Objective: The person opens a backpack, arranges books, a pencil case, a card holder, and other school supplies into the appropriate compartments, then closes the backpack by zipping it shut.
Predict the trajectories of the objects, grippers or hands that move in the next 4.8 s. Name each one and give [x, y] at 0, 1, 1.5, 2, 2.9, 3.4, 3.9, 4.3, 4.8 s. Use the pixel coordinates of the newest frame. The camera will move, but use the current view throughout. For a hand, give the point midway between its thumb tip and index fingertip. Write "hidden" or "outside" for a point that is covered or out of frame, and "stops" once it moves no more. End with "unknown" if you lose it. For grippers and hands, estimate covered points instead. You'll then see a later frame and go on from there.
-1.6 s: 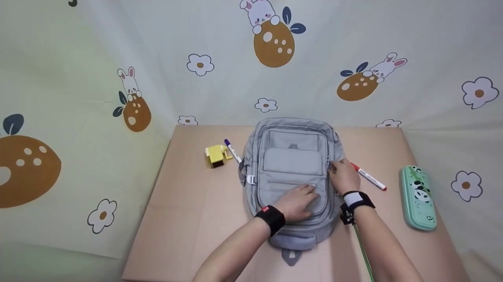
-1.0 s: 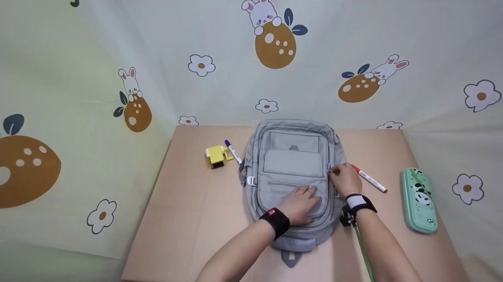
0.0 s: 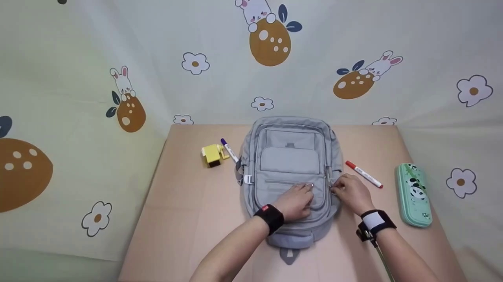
left hand: [303, 209] [312, 208] [319, 206] [311, 208] [308, 213] [292, 217] [291, 216] [291, 215] [278, 219]
right hand: [330, 192] [332, 191] [333, 187] [327, 189] [329, 204] [329, 205] [331, 213] [320, 224] [317, 223]

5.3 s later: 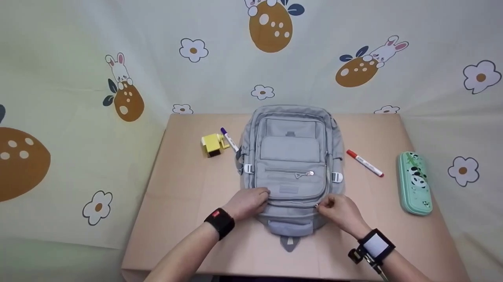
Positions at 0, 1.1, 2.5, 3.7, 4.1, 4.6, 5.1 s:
left hand: [262, 202] [260, 203] [257, 199] [254, 203] [248, 195] [246, 194] [247, 191]
right hand: [317, 211] [287, 212] [268, 208] [273, 208] [274, 208] [269, 206] [266, 205]

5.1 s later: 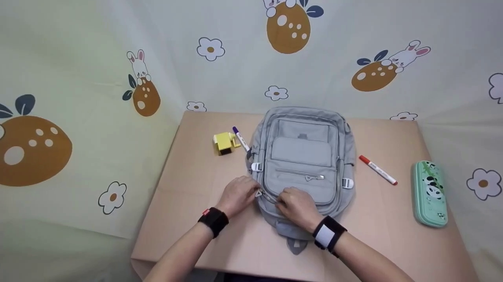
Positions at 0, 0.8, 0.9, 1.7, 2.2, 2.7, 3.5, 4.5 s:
left hand: [256, 191] [256, 171] [256, 170] [256, 171] [256, 162] [256, 151] [254, 148] [275, 178]
right hand: [274, 206] [275, 207] [275, 207] [263, 196] [266, 196] [267, 197] [267, 198] [312, 183]

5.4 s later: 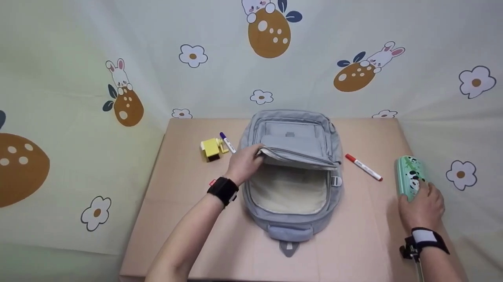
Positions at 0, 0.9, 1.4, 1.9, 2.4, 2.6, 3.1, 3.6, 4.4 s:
green panda pencil case: [413, 186] [410, 177] [359, 180] [332, 187] [312, 170] [307, 168] [305, 168] [307, 172] [307, 172]
left hand: [262, 156] [262, 146] [261, 144] [261, 142] [261, 143] [262, 144] [260, 145] [263, 147] [233, 147]
right hand: [410, 191] [404, 189] [364, 190] [336, 196] [305, 173] [298, 172] [297, 173] [311, 148] [310, 148]

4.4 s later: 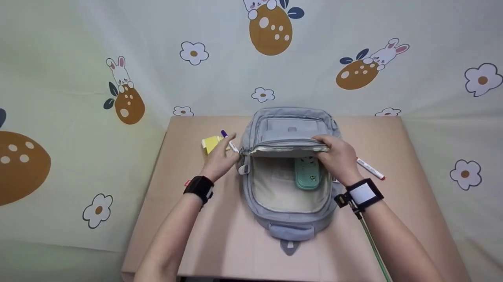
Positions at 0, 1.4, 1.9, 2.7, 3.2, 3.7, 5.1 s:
yellow pencil sharpener: [211, 145] [220, 150] [221, 166] [259, 179] [281, 169] stops
left hand: [234, 146] [216, 153] [216, 168] [256, 179] [278, 171] [279, 169] [271, 155]
right hand: [311, 147] [311, 151] [312, 151] [311, 146] [311, 147] [312, 148] [311, 157]

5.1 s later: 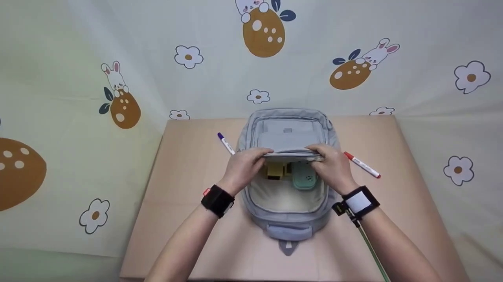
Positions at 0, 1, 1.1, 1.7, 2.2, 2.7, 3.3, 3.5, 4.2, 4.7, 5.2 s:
left hand: [266, 156] [269, 190] [269, 194] [262, 205] [261, 212] [261, 196] [240, 155] stops
right hand: [306, 157] [307, 191] [306, 195] [305, 207] [305, 213] [299, 202] [257, 193] [247, 193] [247, 193] [248, 183] [249, 183]

